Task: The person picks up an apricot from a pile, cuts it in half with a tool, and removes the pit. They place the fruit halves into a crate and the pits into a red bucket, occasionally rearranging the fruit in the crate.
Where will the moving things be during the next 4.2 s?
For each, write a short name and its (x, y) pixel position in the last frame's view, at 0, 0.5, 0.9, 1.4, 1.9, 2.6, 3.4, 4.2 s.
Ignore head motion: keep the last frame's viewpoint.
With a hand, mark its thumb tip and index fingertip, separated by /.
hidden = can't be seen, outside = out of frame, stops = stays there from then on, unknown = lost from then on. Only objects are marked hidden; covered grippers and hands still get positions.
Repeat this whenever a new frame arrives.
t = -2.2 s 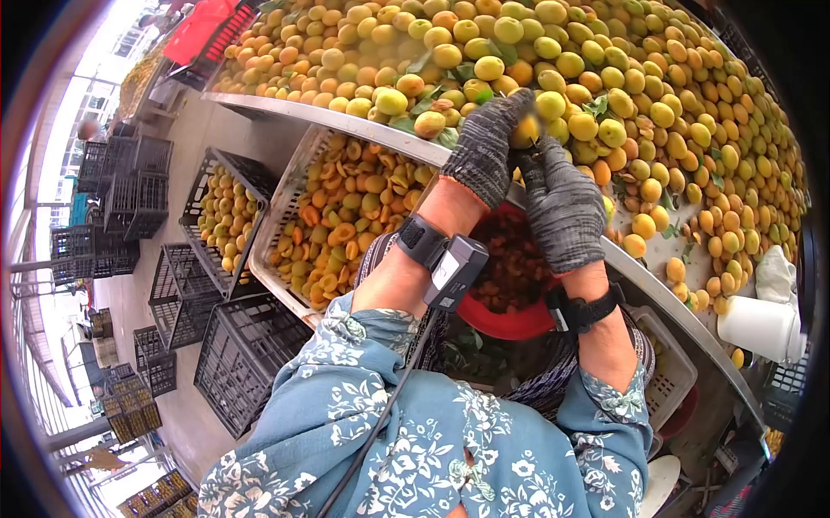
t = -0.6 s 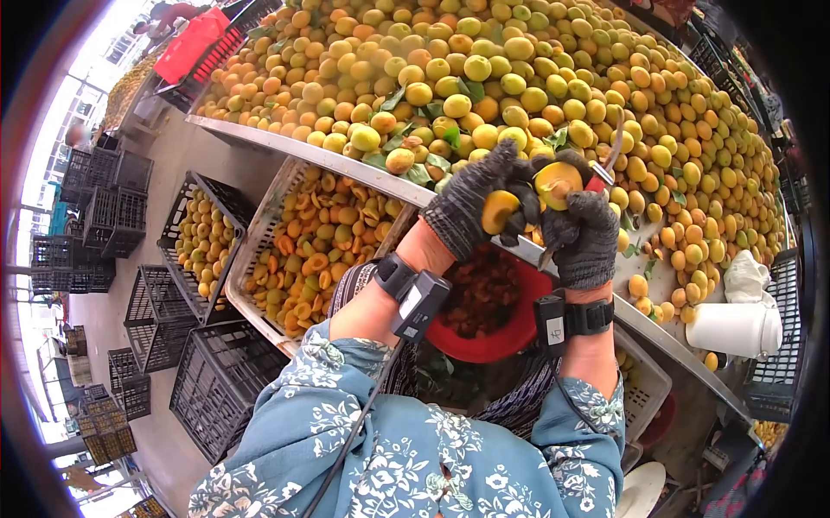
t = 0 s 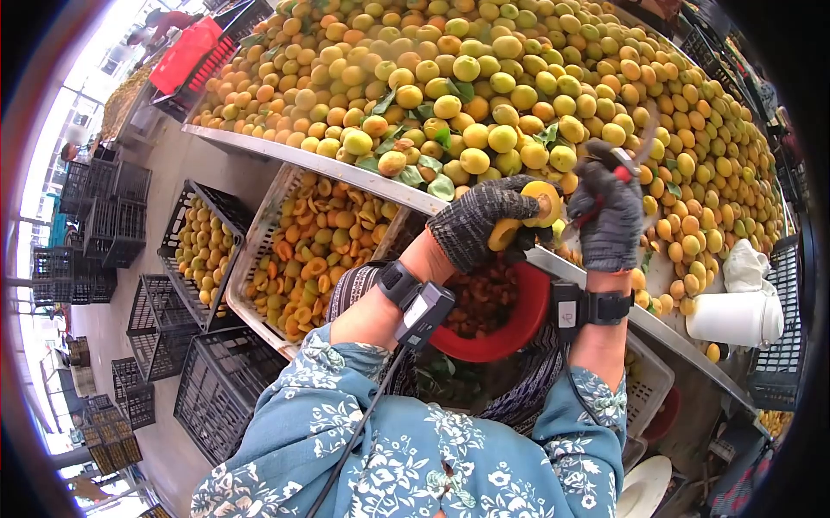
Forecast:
curved knife with red handle: (628, 163) (672, 171) (657, 158) (634, 152) (635, 156) (630, 158) (550, 158) (582, 164)
yellow apricot: (532, 210) (544, 210) (546, 210) (541, 208) (543, 213) (540, 214) (499, 193) (500, 179)
left hand: (542, 219)/(552, 200) (561, 237)/(564, 210) (562, 235)/(563, 206) (556, 228)/(555, 208) (558, 251)/(560, 209) (543, 247)/(560, 208) (518, 202)/(529, 165) (495, 148)/(519, 152)
right hand: (596, 168)/(590, 148) (655, 160)/(629, 140) (625, 146)/(611, 137) (590, 141)/(587, 133) (613, 144)/(591, 139) (618, 152)/(601, 148) (518, 183)/(524, 157) (554, 187)/(551, 174)

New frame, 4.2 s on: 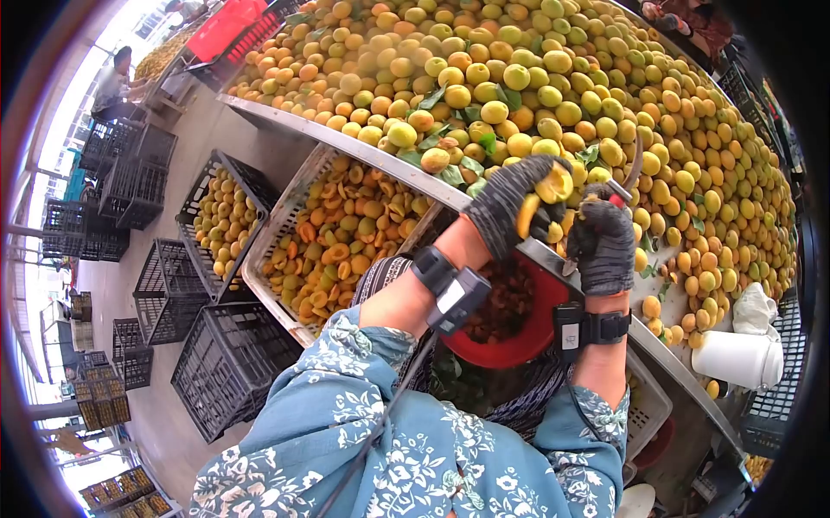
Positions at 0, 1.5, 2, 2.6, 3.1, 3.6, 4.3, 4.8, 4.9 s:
curved knife with red handle: (622, 190) (676, 202) (649, 191) (564, 193) (568, 178) (567, 179) (564, 182) (563, 178) (568, 177)
orange apricot: hidden hidden (573, 173) (541, 147) (555, 161) (559, 169) (555, 167) (553, 163) (558, 168)
left hand: (545, 162)/(565, 169) (580, 234)/(578, 218) (583, 203)/(584, 156) (540, 143)/(548, 137) (564, 169)/(564, 157) (549, 171)/(562, 161) (554, 157)/(562, 155) (540, 152)/(557, 152) (542, 164)/(553, 158)
right hand: (593, 208)/(591, 194) (657, 195)/(647, 189) (632, 189)/(622, 186) (563, 199)/(552, 202) (555, 196)/(554, 185) (555, 211)/(555, 191) (554, 202)/(562, 188) (552, 199)/(554, 188) (557, 195)/(556, 185)

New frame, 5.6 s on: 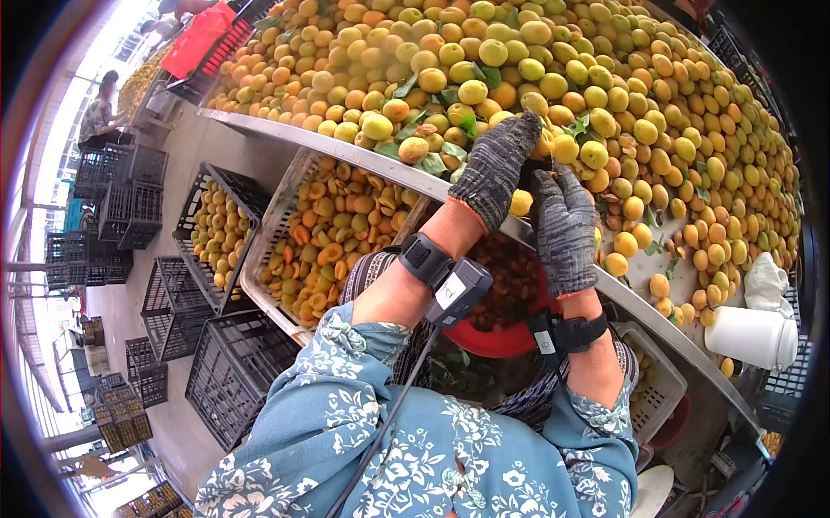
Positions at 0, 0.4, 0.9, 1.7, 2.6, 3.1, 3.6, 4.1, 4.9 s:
curved knife with red handle: (550, 161) (540, 153) (600, 165) (622, 168) (710, 195) (704, 192) (685, 184) (667, 189) (600, 163)
orange apricot: (539, 145) (540, 143) (522, 131) (560, 173) (594, 225) (592, 230) (588, 238) (584, 233) (563, 178)
left hand: (526, 137)/(537, 122) (530, 147)/(545, 132) (517, 135)/(535, 130) (558, 185)/(570, 157) (595, 255)/(602, 228) (603, 250)/(602, 239) (596, 257)/(599, 246) (589, 259)/(594, 237) (578, 209)/(573, 184)
right hand: (538, 179)/(536, 167) (528, 188)/(529, 169) (575, 170)/(575, 161) (595, 181)/(585, 151) (694, 181)/(682, 173) (678, 177)/(665, 164) (658, 173)/(645, 165) (655, 172)/(642, 175) (576, 174)/(571, 162)

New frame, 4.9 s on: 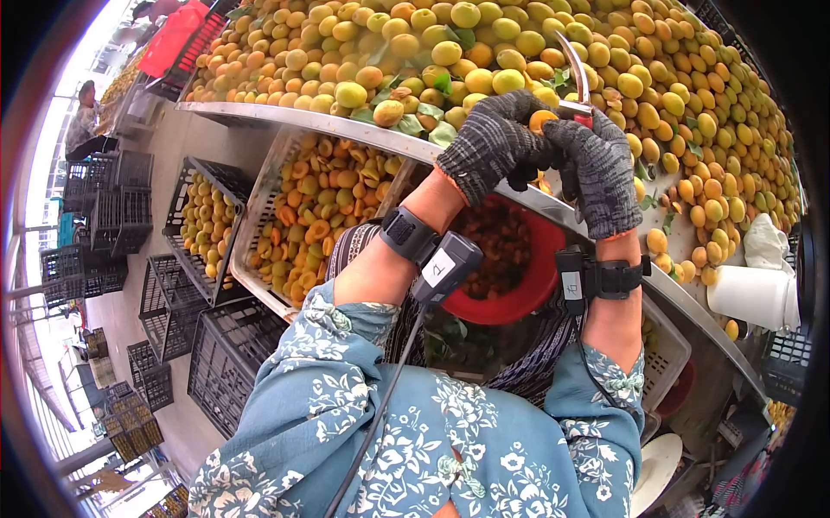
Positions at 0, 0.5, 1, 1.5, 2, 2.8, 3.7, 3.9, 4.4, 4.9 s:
curved knife with red handle: (580, 106) (577, 127) (594, 112) (601, 109) (589, 99) (531, 115) (523, 95) (517, 97) (512, 110) (524, 100)
orange apricot: (542, 123) (373, 111) hidden hidden hidden hidden hidden hidden hidden hidden
yellow-orange apricot: hidden (497, 155) (497, 155) (500, 117) (502, 62) (487, 67) (497, 78) (493, 80) (499, 87) (512, 81)
left hand: (560, 153)/(553, 129) (385, 139)/(379, 110) (426, 130)/(420, 117) (514, 164)/(486, 133) (493, 73)/(505, 50) (494, 83)/(490, 57) (522, 83)/(520, 75) (517, 83)/(508, 79) (482, 67)/(502, 79) (510, 72)/(519, 72)
right hand: (555, 118)/(550, 108) (557, 149)/(560, 143) (567, 123)/(565, 117) (574, 119)/(575, 116) (577, 101)/(574, 105) (523, 124)/(519, 127) (515, 118)/(511, 112) (511, 119)/(512, 117) (509, 127)/(515, 124) (513, 141)/(509, 123)

